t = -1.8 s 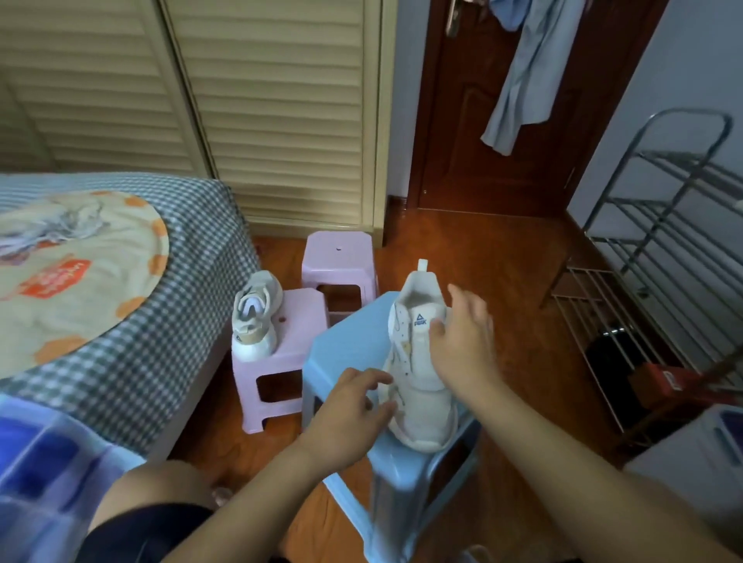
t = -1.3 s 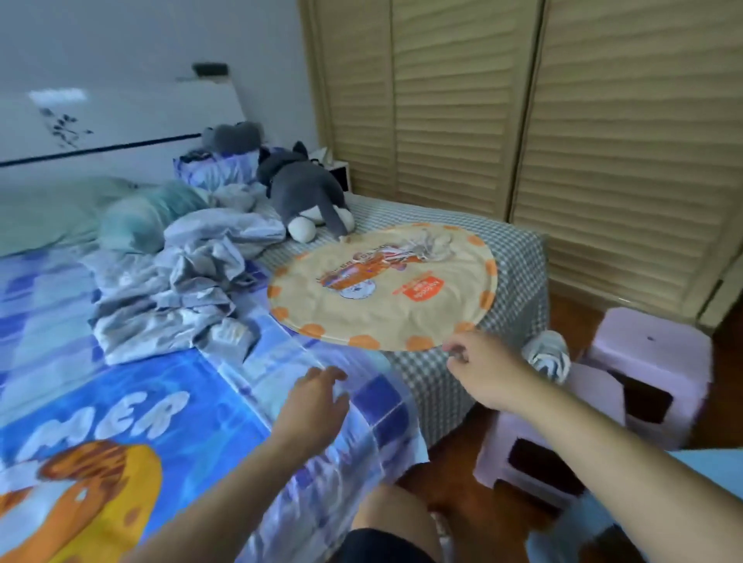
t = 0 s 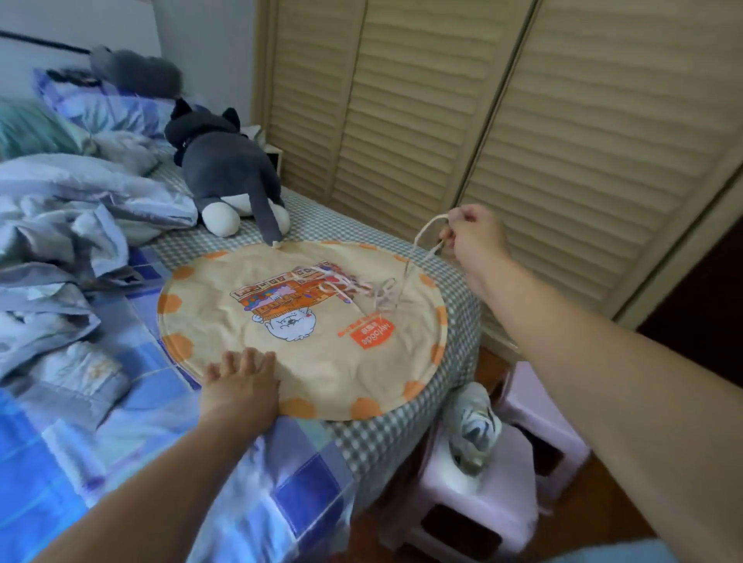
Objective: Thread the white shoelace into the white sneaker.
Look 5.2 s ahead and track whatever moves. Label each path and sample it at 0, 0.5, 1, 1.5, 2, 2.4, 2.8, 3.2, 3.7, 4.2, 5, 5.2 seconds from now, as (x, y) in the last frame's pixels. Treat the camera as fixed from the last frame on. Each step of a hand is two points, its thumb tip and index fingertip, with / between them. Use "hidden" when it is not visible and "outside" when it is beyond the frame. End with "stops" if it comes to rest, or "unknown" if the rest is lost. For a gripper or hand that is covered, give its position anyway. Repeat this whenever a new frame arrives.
white shoelace: (409, 261) (477, 263) (588, 376) outside outside outside outside outside outside outside outside outside
left hand: (277, 380)/(266, 356) (473, 299)/(468, 318) (419, 322)/(442, 355) outside outside unknown
right hand: (452, 216)/(444, 219) (623, 178)/(625, 176) outside outside outside unknown

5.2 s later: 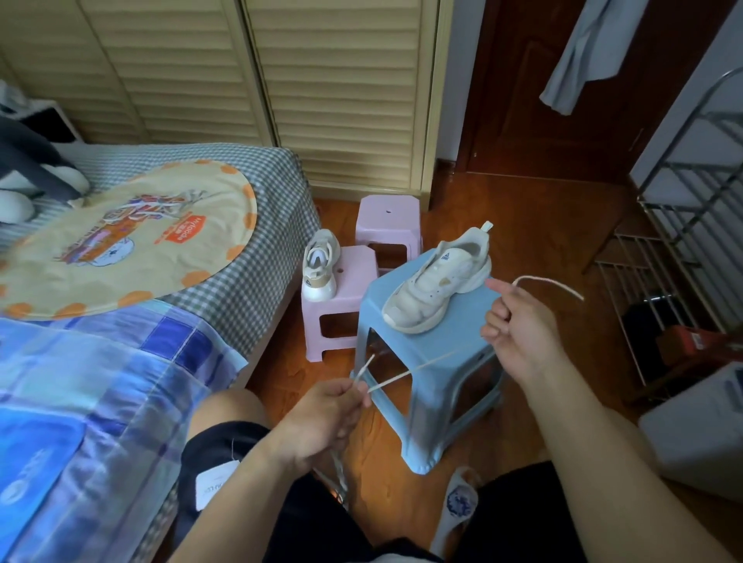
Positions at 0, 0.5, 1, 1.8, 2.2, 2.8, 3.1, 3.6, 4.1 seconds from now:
white shoelace: (409, 373) (425, 375) (382, 346) (390, 374) (428, 300) (442, 369) (430, 347) (433, 360) (441, 258)
left hand: (366, 381)/(370, 408) (362, 403)/(364, 427) (405, 274)/(415, 283) (420, 289)/(431, 295) (420, 290)/(435, 290) (425, 279)/(430, 279) (427, 266)/(432, 270) (441, 275)/(442, 279) (450, 256)/(452, 266)
right hand: (502, 290)/(485, 283) (535, 273)/(527, 257) (434, 298)/(432, 305) (429, 303)/(424, 310) (432, 303)/(427, 305) (424, 308)/(427, 312) (433, 324)/(446, 316) (425, 317)/(456, 275) (444, 270)/(437, 277)

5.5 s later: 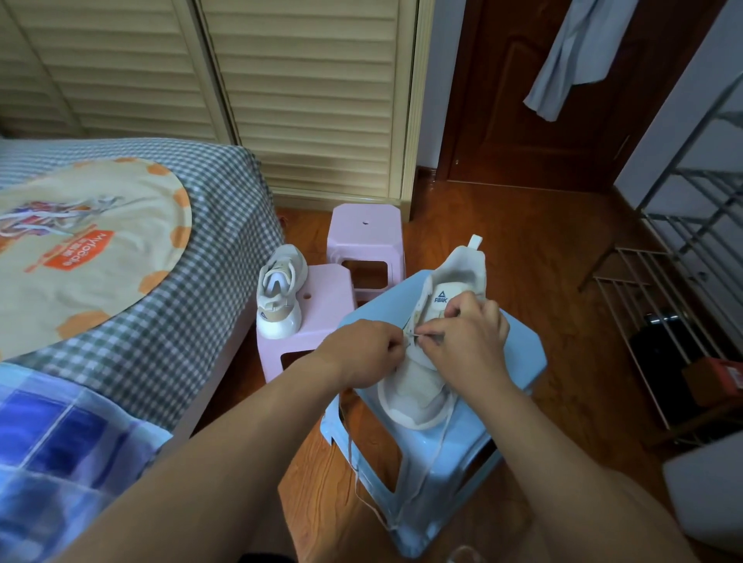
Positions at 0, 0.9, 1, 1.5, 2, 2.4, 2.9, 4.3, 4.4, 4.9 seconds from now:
white sneaker with blue logo: (427, 339) (433, 338) (433, 337) (434, 336) (432, 337) (446, 340) (445, 339) (450, 339) (451, 341) (446, 345)
white shoelace: (432, 453) (440, 446) (441, 442) (442, 438) (441, 444) (472, 406) (471, 373) (474, 273) (491, 228) (515, 155)
left hand: (400, 341)/(391, 362) (403, 343)/(395, 351) (405, 345)/(399, 358) (407, 336)/(409, 348) (413, 339)/(420, 314) (425, 345)/(426, 310) (435, 281)/(447, 294) (450, 371)/(447, 304) (453, 370)/(448, 305) (502, 252)/(501, 254)
right hand: (418, 329)/(418, 325) (418, 332)/(419, 329) (419, 332)/(419, 330) (418, 331)/(416, 326) (425, 326)/(423, 329) (456, 293)/(448, 290) (456, 284)/(447, 275) (483, 203)/(473, 218) (514, 125)/(503, 141) outside

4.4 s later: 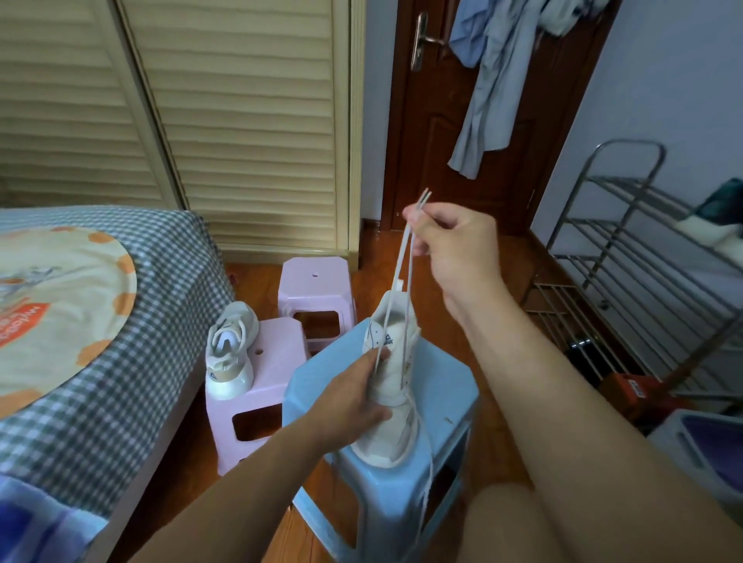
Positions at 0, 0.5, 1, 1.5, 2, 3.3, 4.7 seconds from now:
white shoelace: (404, 284) (415, 229) (390, 328) (393, 337) (390, 310) (388, 363) (373, 352)
left hand: (395, 407)/(387, 348) (418, 302)/(421, 302) (387, 290)/(402, 312) (402, 367)/(398, 346) (408, 401)/(375, 344) (366, 427)/(370, 448) (391, 448)/(354, 382)
right hand: (412, 208)/(404, 220) (431, 124)/(424, 123) (428, 272)/(416, 259) (388, 343)/(387, 361) (402, 235)/(387, 256) (397, 416)/(400, 445) (389, 347)/(387, 356)

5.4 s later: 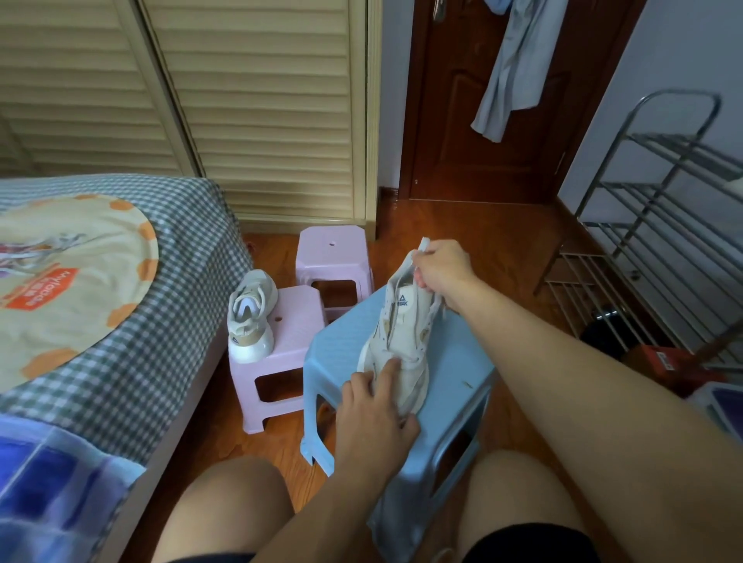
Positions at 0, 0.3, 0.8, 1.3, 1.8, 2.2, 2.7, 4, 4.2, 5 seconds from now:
white sneaker with blue logo: (401, 337) (406, 344) (412, 361) (412, 361) (412, 361) (412, 361) (412, 361) (412, 361) (412, 361) (405, 354)
white shoelace: (412, 304) (427, 309) (448, 307) (466, 290) (504, 82) outside outside (354, 310) (337, 330) (372, 380)
left hand: (413, 413)/(390, 357) (428, 424)/(407, 370) (417, 299)/(399, 303) (406, 238)/(420, 256) outside unknown
right hand: (420, 254)/(414, 266) (427, 259)/(421, 262) (461, 243)/(454, 244) (472, 222)/(460, 227) outside unknown

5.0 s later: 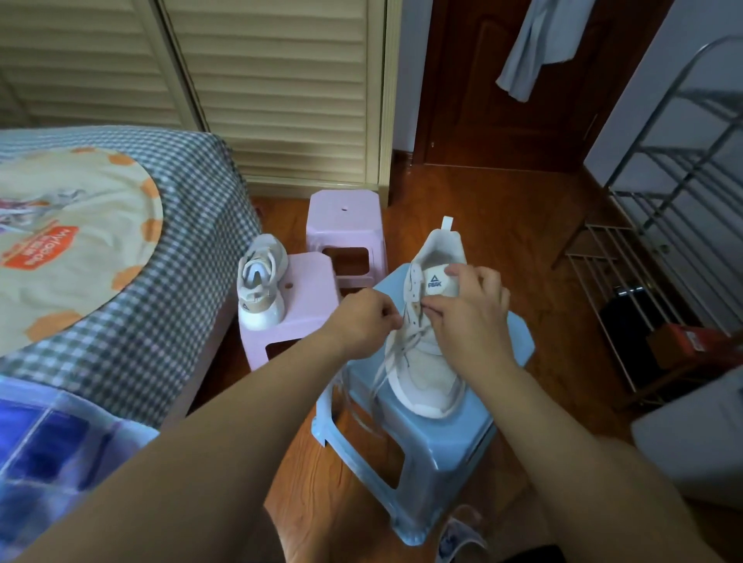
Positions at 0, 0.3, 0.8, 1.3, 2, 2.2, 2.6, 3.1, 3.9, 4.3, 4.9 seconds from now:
white sneaker with blue logo: (427, 327) (424, 320) (436, 319) (445, 317) (435, 331) (438, 332) (435, 333) (435, 327) (434, 332) (437, 332) (424, 334)
white shoelace: (392, 354) (390, 358) (394, 360) (397, 354) (395, 341) (417, 336) (416, 333) (446, 316) (442, 330) (479, 325) (467, 343)
left hand: (398, 318)/(395, 328) (403, 322)/(394, 332) (403, 323)/(398, 331) (416, 297)/(402, 336) (399, 304)/(390, 330) (401, 305)/(393, 329) (400, 303)/(392, 329) (404, 304)/(395, 332) (433, 335)/(429, 307) (448, 336)/(452, 305) (370, 358)/(368, 357)
right hand: (428, 309)/(424, 300) (417, 320)/(413, 317) (415, 321)/(410, 322) (416, 320)/(413, 329) (420, 327)/(418, 319) (462, 298)/(457, 300) (446, 314)/(430, 300) (510, 303)/(503, 307) (453, 326)/(458, 333) (518, 326)/(508, 319) (607, 311)/(611, 341)

